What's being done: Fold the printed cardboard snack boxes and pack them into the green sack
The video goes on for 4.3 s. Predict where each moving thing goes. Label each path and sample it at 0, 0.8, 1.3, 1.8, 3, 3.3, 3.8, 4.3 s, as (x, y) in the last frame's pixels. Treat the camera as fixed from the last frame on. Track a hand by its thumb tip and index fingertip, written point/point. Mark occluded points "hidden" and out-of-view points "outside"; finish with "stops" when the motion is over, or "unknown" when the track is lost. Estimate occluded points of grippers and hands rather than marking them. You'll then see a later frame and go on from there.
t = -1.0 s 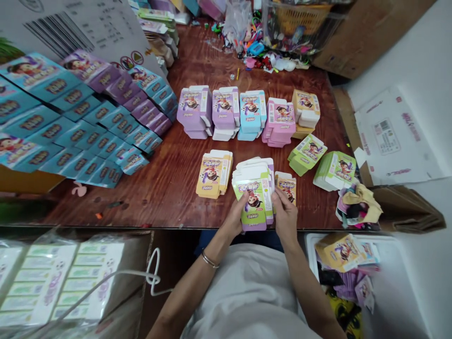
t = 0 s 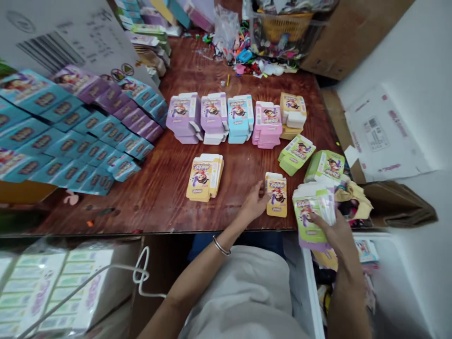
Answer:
bunch of flat green and purple boxes: (276, 194) (307, 197) (302, 212) (294, 209) (309, 187) (304, 183) (301, 189) (301, 189)
stack of flat green boxes: (326, 168) (326, 168) (324, 161) (325, 156) (323, 144) stops
yellow snack box: (276, 194) (253, 184) (253, 186) (250, 185) (250, 185) (250, 185) (246, 189) (244, 180)
left hand: (271, 193)/(265, 181) (253, 193)/(244, 179) (256, 199)/(247, 182) (300, 239)/(307, 221) (289, 200)/(291, 184) (266, 203)/(267, 185) (217, 185)/(190, 169) (218, 183)/(196, 165)

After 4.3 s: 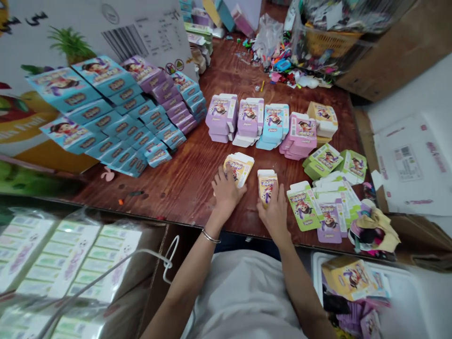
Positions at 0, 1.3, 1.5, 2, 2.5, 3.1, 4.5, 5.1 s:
yellow snack box: (268, 186) (262, 218) (277, 193) (266, 200) (259, 199) (254, 184) stops
yellow snack box: hidden hidden hidden hidden hidden (228, 166) (266, 220) (272, 196)
left hand: (243, 185)/(225, 164) (269, 201)/(263, 195) (273, 209)/(267, 183) (262, 208)/(264, 188) (261, 205)/(252, 181) (238, 186)/(222, 164) (266, 204)/(264, 195) (273, 211)/(266, 187)
right hand: (260, 199)/(275, 182) (272, 198)/(271, 204) (283, 196)/(291, 185) (278, 193)/(275, 187) (268, 194)/(263, 184) (263, 186)/(262, 173) (277, 202)/(275, 214) (284, 199)/(284, 193)

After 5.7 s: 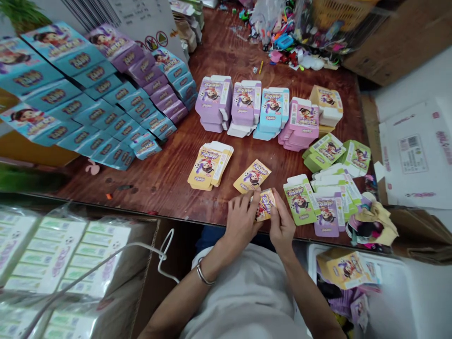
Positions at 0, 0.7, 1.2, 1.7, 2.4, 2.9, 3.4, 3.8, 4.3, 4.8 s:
yellow snack box: (262, 205) (246, 177) (252, 172) (252, 172) (252, 172) (252, 172) (252, 172) hidden hidden hidden
yellow snack box: hidden (214, 161) (215, 161) (233, 213) (256, 218) (258, 201) (254, 204) (251, 175) (250, 167) (242, 159)
left hand: (261, 214)/(258, 189) (217, 171)/(200, 155) (211, 168)/(197, 151) (230, 196)/(244, 184) (250, 193)/(253, 190) (263, 209)/(255, 183) (259, 214)/(258, 187) (236, 176)/(229, 155) (247, 168)/(240, 156) (211, 167)/(192, 153)
right hand: (272, 210)/(274, 193) (268, 170)/(269, 158) (220, 172)/(218, 160) (235, 201)/(234, 177) (264, 205)/(266, 191) (269, 207)/(268, 199) (267, 212)/(266, 198) (268, 162)/(264, 156) (251, 173)/(259, 164) (261, 186)/(271, 170)

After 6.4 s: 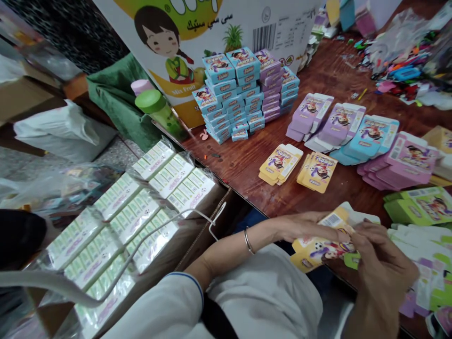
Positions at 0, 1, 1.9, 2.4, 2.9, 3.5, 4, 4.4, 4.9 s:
yellow snack box: (332, 240) (356, 224) (341, 193) (316, 170) (317, 158) stops
yellow snack box: hidden hidden hidden hidden (283, 160) (281, 161) (272, 162) (293, 208) (325, 225)
left hand: (350, 240)/(354, 239) (345, 246)/(349, 202) (338, 208)/(338, 176) unknown

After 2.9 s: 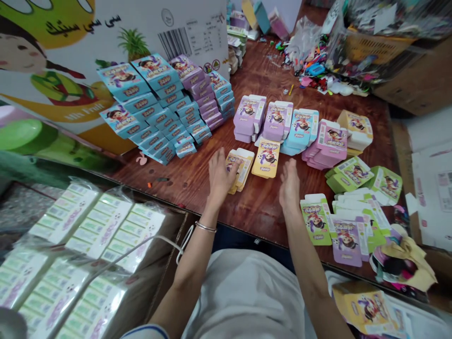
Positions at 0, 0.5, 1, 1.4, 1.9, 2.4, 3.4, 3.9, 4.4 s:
yellow snack box: (237, 168) (235, 169) (225, 174) (249, 222) (284, 223) (286, 241) (297, 211) (284, 163) (280, 166)
yellow snack box: hidden hidden hidden hidden hidden hidden hidden (236, 167) (228, 172)
left hand: (241, 161)/(230, 151) (235, 170)/(221, 156) (221, 175)/(210, 161) (248, 197)/(272, 208) (290, 219)/(282, 206) (297, 222)/(288, 213) (290, 223)/(287, 193) (243, 177)/(221, 159) (231, 175)/(216, 161)
right hand: (291, 163)/(287, 157) (247, 198)/(247, 184) (233, 193)/(233, 180) (252, 220)/(259, 199) (292, 230)/(295, 215) (297, 220)/(296, 232) (296, 221)/(313, 204) (292, 160)/(290, 156) (289, 166)/(294, 159)

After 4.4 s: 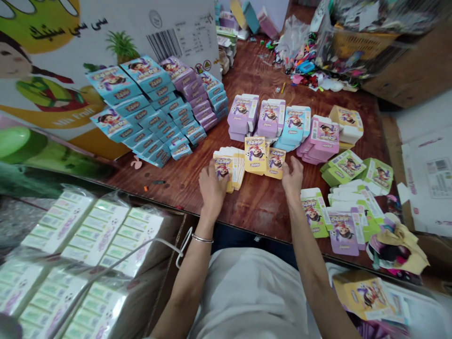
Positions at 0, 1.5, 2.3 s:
yellow snack box: (224, 171) (275, 213) (270, 205)
left hand: (228, 174)/(212, 161) (269, 202)/(263, 183) (269, 216)/(272, 191)
right hand: (284, 162)/(289, 155) (282, 213)/(292, 195) (282, 201)/(280, 199)

